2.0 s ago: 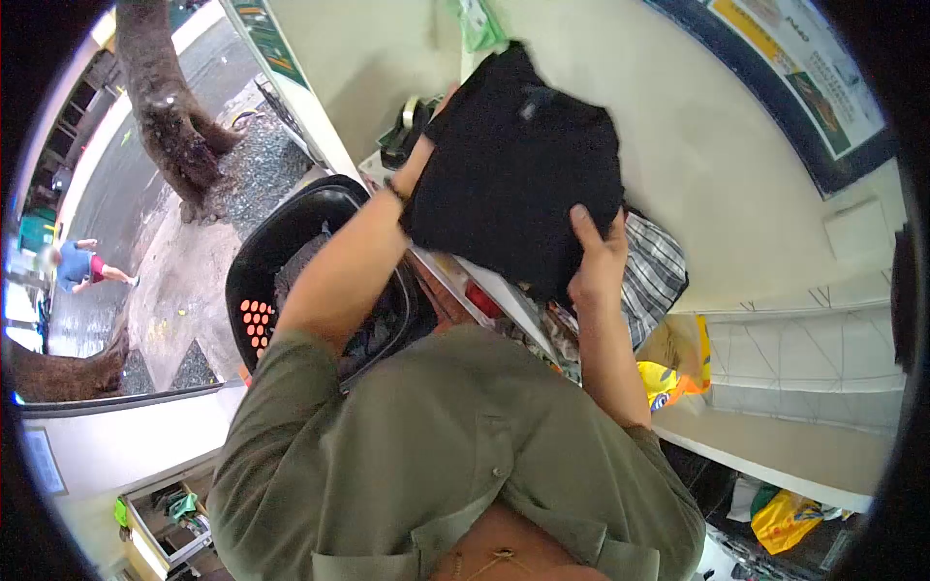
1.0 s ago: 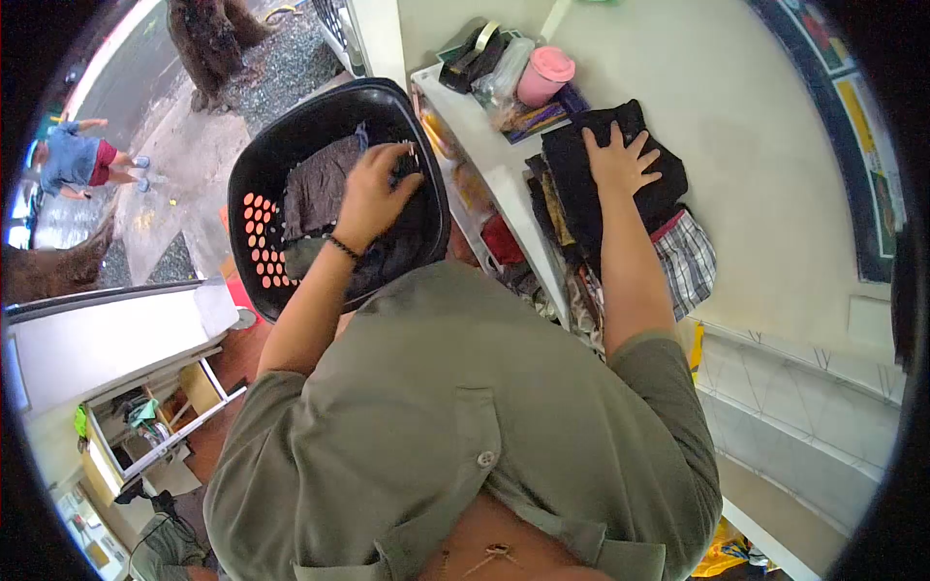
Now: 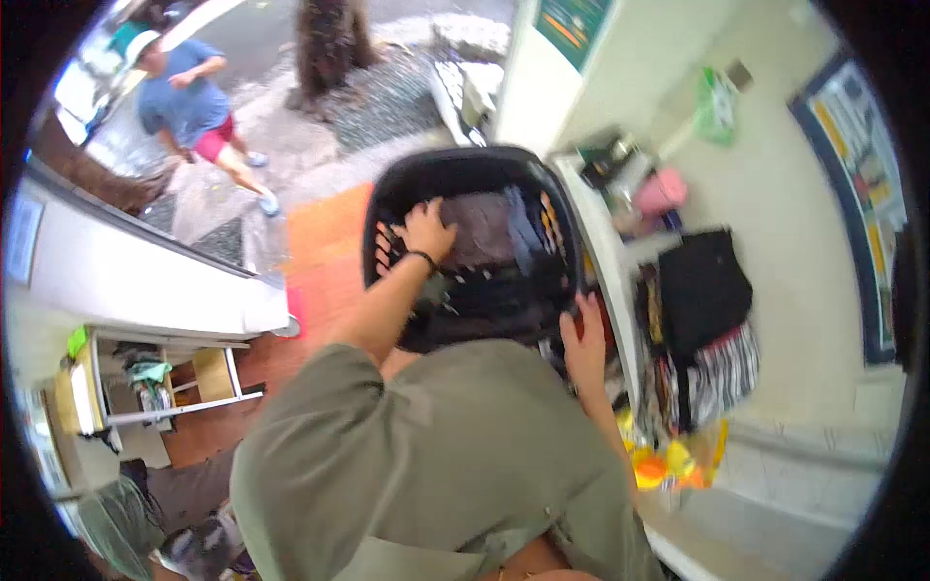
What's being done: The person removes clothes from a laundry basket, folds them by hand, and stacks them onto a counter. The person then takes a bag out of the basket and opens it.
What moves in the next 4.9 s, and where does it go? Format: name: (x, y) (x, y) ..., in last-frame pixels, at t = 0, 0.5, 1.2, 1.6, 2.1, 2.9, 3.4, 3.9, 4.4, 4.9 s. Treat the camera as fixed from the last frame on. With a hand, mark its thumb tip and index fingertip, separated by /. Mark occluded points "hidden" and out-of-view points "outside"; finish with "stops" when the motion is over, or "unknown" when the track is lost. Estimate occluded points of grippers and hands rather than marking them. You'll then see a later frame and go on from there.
grey patterned shorts: (474, 229) (496, 237) (496, 266) (494, 266) (493, 269) (496, 283) (496, 295) (487, 287) (481, 264) (476, 265)
left hand: (458, 227)/(437, 205) (467, 229)/(466, 216) (465, 318)/(464, 294) (468, 319)/(461, 296) (469, 319)/(460, 297) (467, 324)/(459, 302) (479, 334)/(463, 314) (489, 333)/(464, 313) (468, 303)/(448, 303) (461, 303)/(452, 297)
right hand: (563, 318)/(579, 294) (532, 287)/(538, 273) (535, 275)/(535, 276) (867, 427)/(874, 382) unknown

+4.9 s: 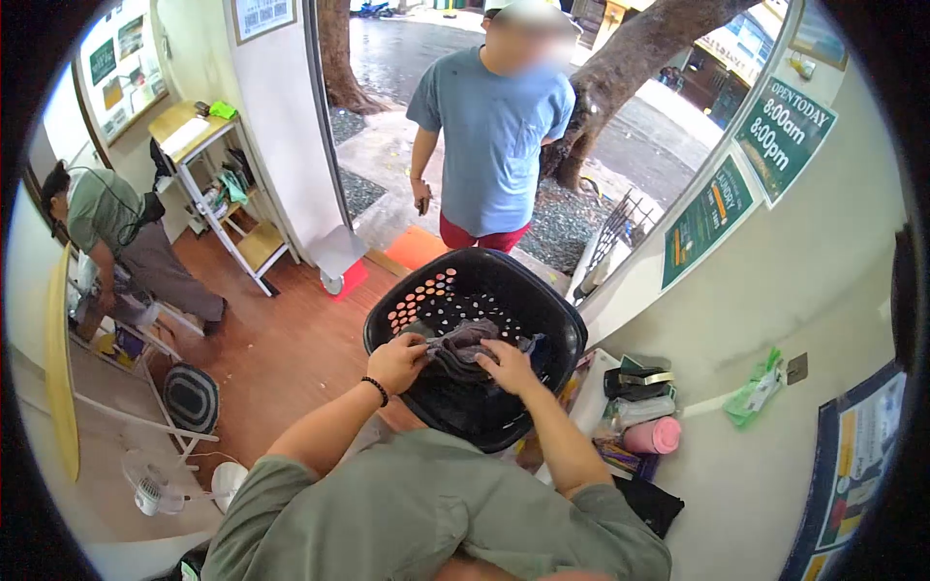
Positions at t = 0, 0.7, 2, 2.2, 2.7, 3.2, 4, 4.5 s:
grey patterned shorts: (462, 349) (459, 352) (450, 397) (437, 394) (423, 315) (414, 333) (448, 334) (471, 372)
left hand: (427, 357)/(427, 349) (463, 365)/(466, 346) (437, 373)/(461, 322) (398, 385)/(432, 351) (414, 316)/(420, 270) (398, 279)/(411, 257) (442, 275)/(442, 250) (415, 404)/(429, 393)
right hand: (476, 358)/(482, 343) (472, 375)/(485, 349) (482, 371)/(507, 336) (488, 363)/(500, 304) (407, 356)/(429, 297) (467, 311)/(479, 290) (534, 304)/(545, 272) (507, 428)/(500, 411)

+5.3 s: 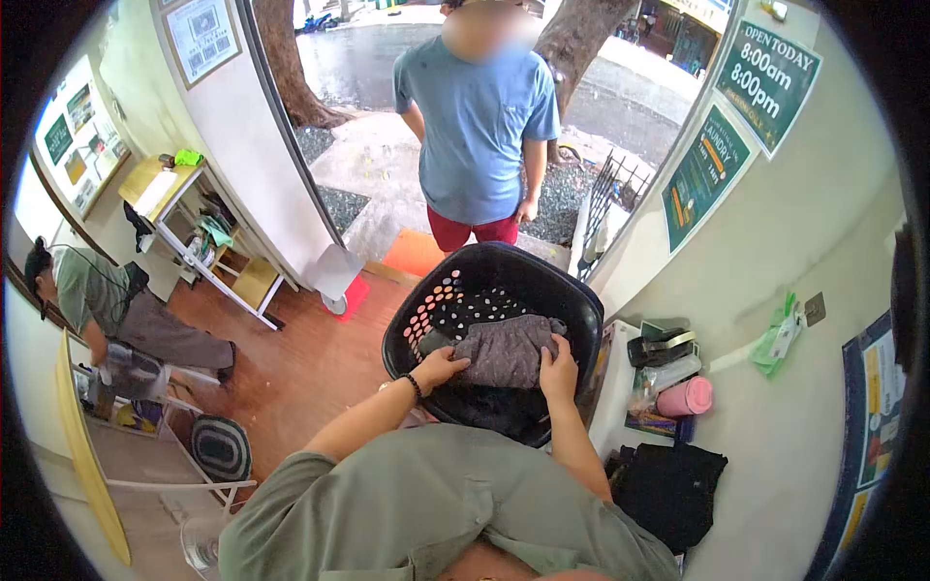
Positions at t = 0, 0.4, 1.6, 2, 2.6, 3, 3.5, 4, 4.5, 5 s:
grey patterned shorts: (506, 352) (508, 351) (593, 508) outside (627, 580) (671, 571) stops
left hand: (471, 365)/(462, 357) (473, 372)/(458, 345) (449, 394)/(453, 382) (449, 394)/(453, 382) (450, 392)/(451, 382) (448, 379)/(447, 371) (447, 387)/(446, 381) (451, 375)/(444, 367) (87, 227)/(73, 176) (331, 224)/(367, 178)
right hand: (544, 350)/(556, 336) (546, 356)/(567, 339) (605, 527)/(622, 520) outside (654, 547)/(678, 563) (666, 468)/(699, 460) (534, 372)/(551, 350) (540, 370)/(553, 350) (541, 367)/(552, 353) (541, 364)/(551, 358)

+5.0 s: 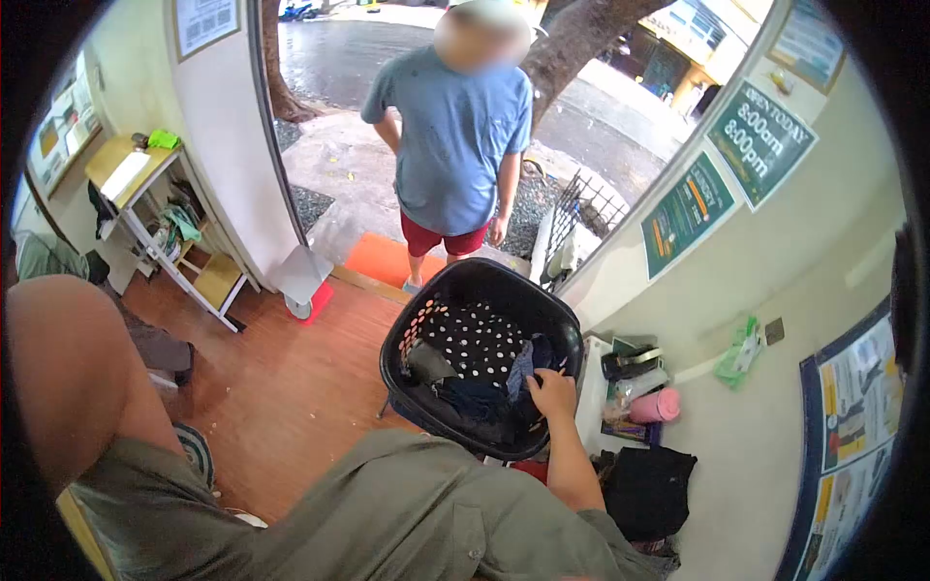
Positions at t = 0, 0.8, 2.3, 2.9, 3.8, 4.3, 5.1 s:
black polka-dot shorts: (477, 340) (477, 340) (477, 340) (475, 336) (427, 322) (396, 336) (417, 418)
left hand: (602, 302)/(636, 270) (530, 296)/(557, 243) (592, 297)/(594, 210) unknown
right hand: (531, 378)/(539, 372) (529, 378)/(537, 373) (529, 378)/(537, 375) (485, 377)/(509, 357) (456, 340)/(447, 322) (441, 377)/(498, 344) (456, 434)/(480, 418)

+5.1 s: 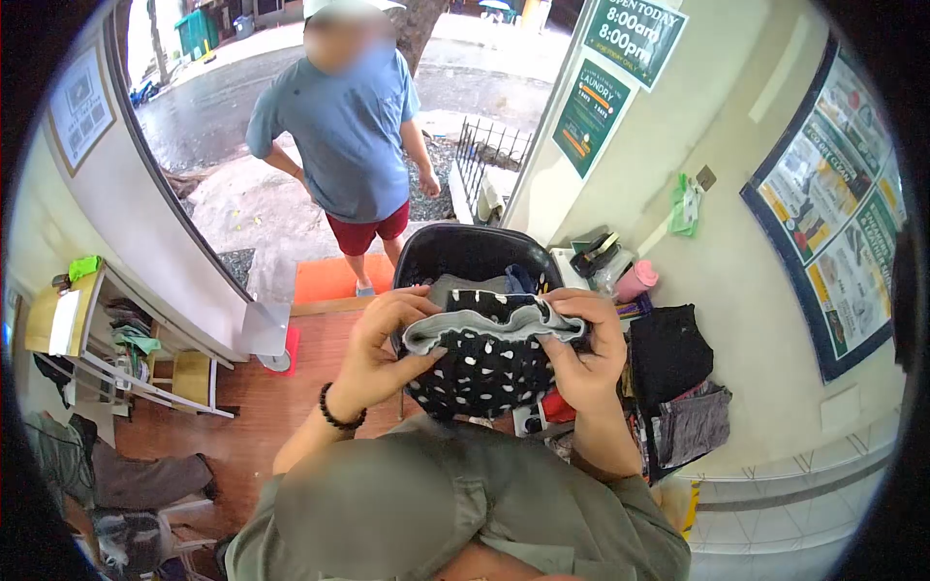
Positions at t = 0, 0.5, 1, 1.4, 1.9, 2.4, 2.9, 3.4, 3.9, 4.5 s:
black polka-dot shorts: (487, 356) (435, 358) (470, 339) (518, 279) (500, 407) (527, 267) (527, 342) (550, 339) (693, 311) (688, 338)
left hand: (442, 354)/(435, 313) (379, 275)/(386, 256) (354, 196)/(348, 182) (336, 185)/(335, 172) (527, 234)/(520, 225) (467, 301)/(490, 283) (474, 348)/(470, 337) (488, 372)/(490, 366) (504, 369)/(504, 361) (521, 361)/(512, 358)
right hand: (537, 338)/(555, 307) (514, 393)/(541, 377) (601, 242)/(628, 242) (677, 240)/(705, 223) (532, 211)/(542, 186) (566, 304)/(560, 278) (538, 368)/(550, 357) (522, 360)/(506, 363) (700, 326)/(692, 319) (672, 318)/(695, 311)

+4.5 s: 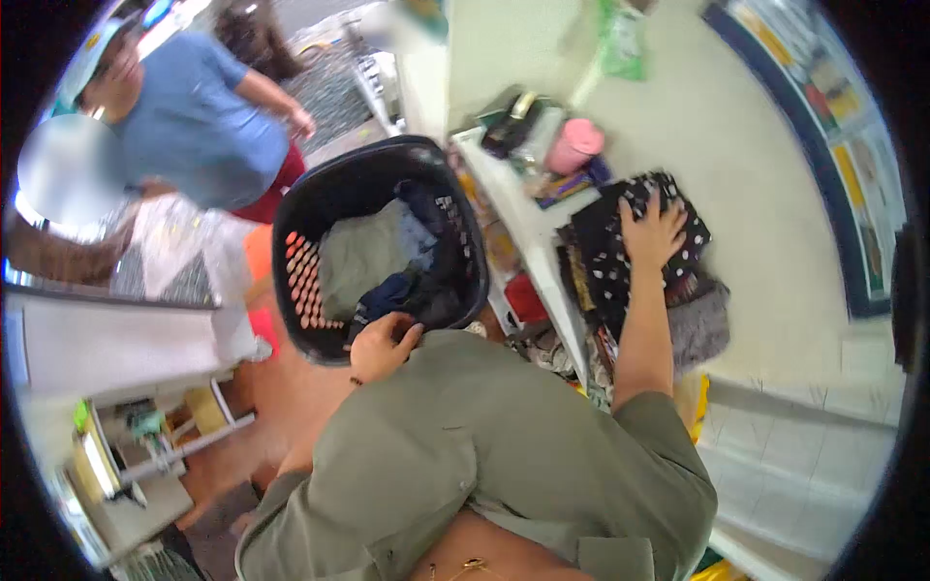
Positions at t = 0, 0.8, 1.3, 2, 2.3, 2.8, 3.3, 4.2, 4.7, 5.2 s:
blue pinstriped shorts: (417, 232) (410, 213) (324, 344) (341, 336) (343, 356) (256, 286) (304, 565) (276, 363) (286, 382) (288, 351)
left hand: (418, 328)/(410, 324) (414, 333)/(400, 326) (362, 338)/(281, 334) (325, 345)/(307, 336) (273, 350)/(255, 344) (128, 322)/(126, 320) (209, 522)/(173, 528) (244, 335)/(220, 305) (253, 341)/(238, 307) (207, 260)/(202, 231)
right hand: (629, 200)/(663, 186) (409, 226)/(405, 204) (386, 342)/(344, 358) (388, 325)/(376, 311) (401, 319)/(392, 297) (410, 97)/(406, 62) (406, 380)/(353, 314) (364, 270)/(337, 238) (346, 392)/(286, 287) (385, 264)/(344, 162)

